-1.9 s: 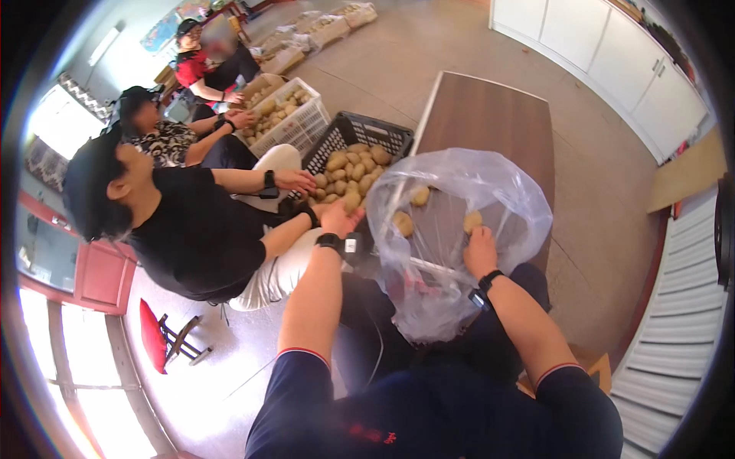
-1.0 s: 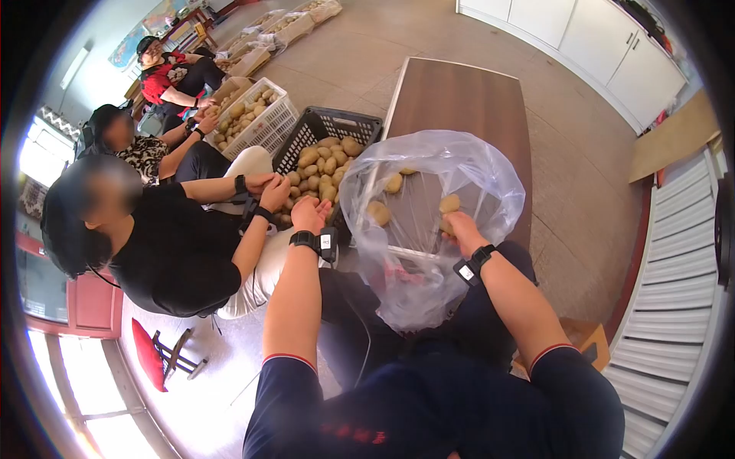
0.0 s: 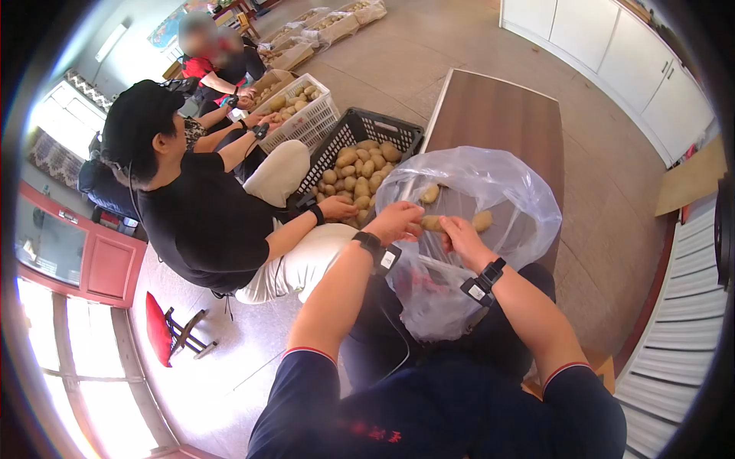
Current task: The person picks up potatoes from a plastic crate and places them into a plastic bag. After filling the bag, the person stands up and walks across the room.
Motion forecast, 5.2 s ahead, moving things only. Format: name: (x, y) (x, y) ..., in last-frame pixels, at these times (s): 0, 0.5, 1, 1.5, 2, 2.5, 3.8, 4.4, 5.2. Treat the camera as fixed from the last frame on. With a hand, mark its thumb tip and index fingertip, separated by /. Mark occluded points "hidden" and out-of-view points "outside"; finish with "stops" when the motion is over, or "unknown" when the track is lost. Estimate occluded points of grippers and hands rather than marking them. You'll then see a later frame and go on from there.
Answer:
yellow-brown potato: (433, 223) (419, 223) (395, 197) (356, 201) (349, 201) hidden hidden hidden hidden
yellow-brown potato: (482, 220) (482, 220) hidden hidden hidden hidden (413, 211) (349, 193) hidden
left hand: (422, 206)/(422, 209) (426, 215)/(426, 216) (396, 189)/(398, 191) (351, 193)/(351, 190) (359, 204)/(351, 199) (348, 208)/(344, 198) (408, 195)/(415, 198) (346, 188)/(347, 187) (397, 189)/(398, 194)
right hand: (443, 215)/(439, 227) (432, 214)/(428, 220) (471, 222)/(474, 211) (479, 236)/(479, 226) (481, 239)/(481, 227) (481, 237)/(480, 227) (429, 206)/(424, 202) (456, 188)/(460, 174) (457, 212)/(455, 201)

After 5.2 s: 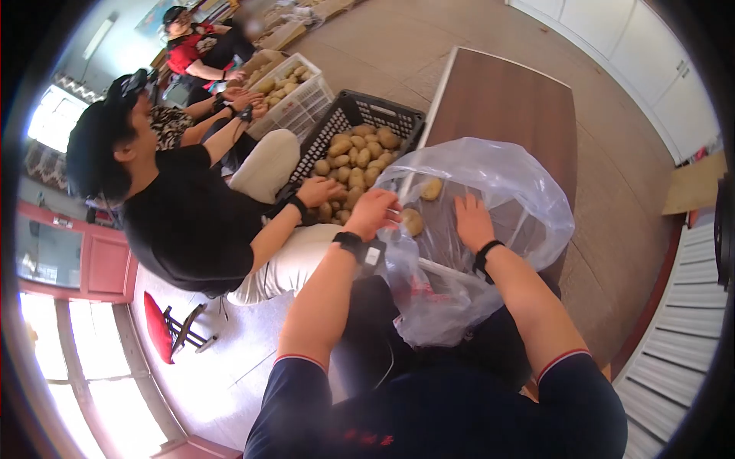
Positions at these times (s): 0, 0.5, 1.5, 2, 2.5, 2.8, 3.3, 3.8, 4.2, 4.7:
yellow-brown potato: hidden (470, 232) (402, 219) (352, 196) (343, 196) hidden hidden hidden hidden hidden
yellow-brown potato: (411, 221) (411, 221) (411, 221) (411, 221) (411, 219) (417, 226) (422, 240) (451, 218) (420, 205) (382, 199)
left hand: (394, 191)/(396, 196) (401, 205)/(402, 208) (399, 199)/(404, 205) (340, 187)/(350, 186) (335, 191)/(340, 186) (336, 193)/(340, 188) (350, 188)/(352, 186) (381, 192)/(384, 193) (402, 197)/(403, 198) (374, 185)/(384, 192)
right hand: (461, 213)/(459, 201) (468, 240)/(468, 219) (427, 219)/(423, 217) (431, 236)/(426, 220) (419, 231)/(412, 221) (428, 231)/(421, 220) (431, 243)/(424, 231) (437, 228)/(449, 212) (411, 213)/(415, 200) (409, 222)/(412, 206)

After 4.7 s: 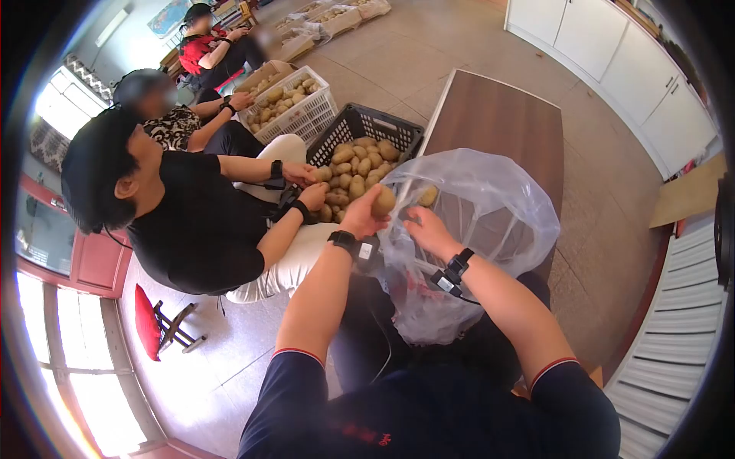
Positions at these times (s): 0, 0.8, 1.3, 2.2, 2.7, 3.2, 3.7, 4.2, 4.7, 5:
clear plastic bag: (465, 235) (465, 235) (465, 235) (465, 235) (465, 235) (465, 235) (458, 235) (463, 237) (474, 241) (483, 224)
yellow-brown potato: (427, 196) hidden hidden (441, 222) (369, 206) hidden hidden hidden hidden hidden
left hand: (377, 184)/(386, 193) (350, 185)/(353, 191) (370, 189)/(373, 191) (384, 193)/(387, 199) (360, 189)/(371, 195) (380, 198)/(377, 204) (397, 259)/(372, 264) (448, 267)/(450, 274) (432, 255)/(446, 263) (427, 210)/(447, 217)
right hand: (408, 220)/(411, 207) (430, 205)/(426, 189) (435, 205)/(432, 198) (431, 224)/(444, 213) (405, 238)/(411, 216) (496, 263)/(503, 242) (539, 254)/(551, 235) (537, 196)/(553, 179) (563, 203)/(559, 196) (583, 156)/(576, 158)

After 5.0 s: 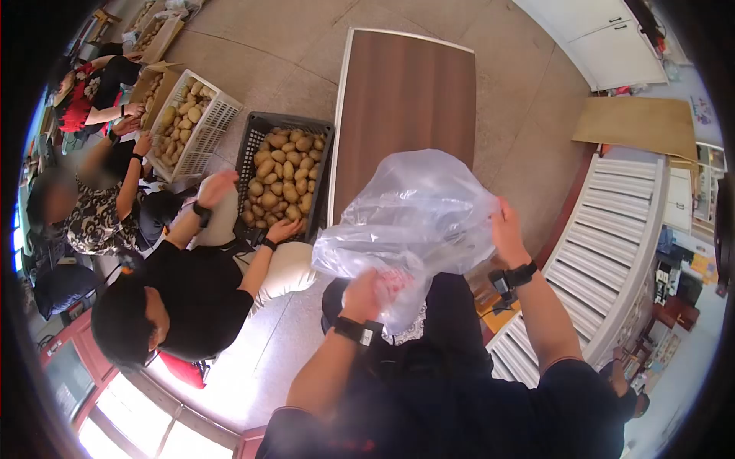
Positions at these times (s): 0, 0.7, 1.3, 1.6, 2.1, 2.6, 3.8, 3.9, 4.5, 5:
clear plastic bag: (411, 229) (324, 234) (324, 235) (272, 310) (222, 413) (224, 440) (139, 371) (135, 366) (89, 325) (75, 242)
left hand: (373, 268)/(387, 268) (315, 330)/(346, 328) (277, 393)/(283, 381) (344, 417)/(347, 413) (292, 432)/(295, 427) (316, 429)/(320, 425) (183, 410)/(187, 409) (173, 404)/(177, 404) (138, 373)/(140, 372) (110, 361)/(113, 360)
right hand: (494, 205)/(489, 198) (335, 358)/(331, 327) (369, 282)/(373, 271) (307, 355)/(308, 346) (239, 445)/(238, 440) (216, 446)/(216, 443) (133, 379)/(135, 374) (127, 373)/(129, 369) (76, 313)/(78, 314) (63, 232)/(65, 232)

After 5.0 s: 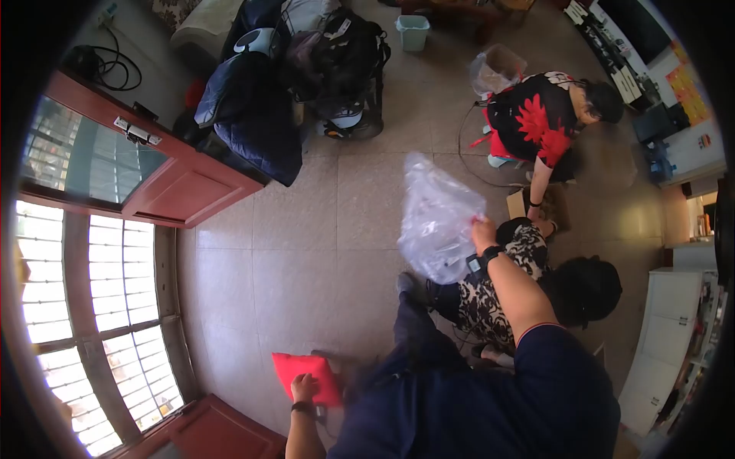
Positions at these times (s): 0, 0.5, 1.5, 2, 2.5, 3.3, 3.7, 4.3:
clear plastic bag: (439, 220) (460, 204) hidden hidden hidden outside hidden hidden
left hand: (309, 372)/(311, 372) (291, 364)/(296, 365) (280, 422)/(282, 418) (266, 422)/(267, 417) (280, 449)/(278, 445) outside outside outside
right hand: (474, 216)/(471, 217) (473, 203)/(485, 202) (209, 317)/(213, 312) (162, 345)/(165, 343) (199, 418)/(199, 416) outside outside outside

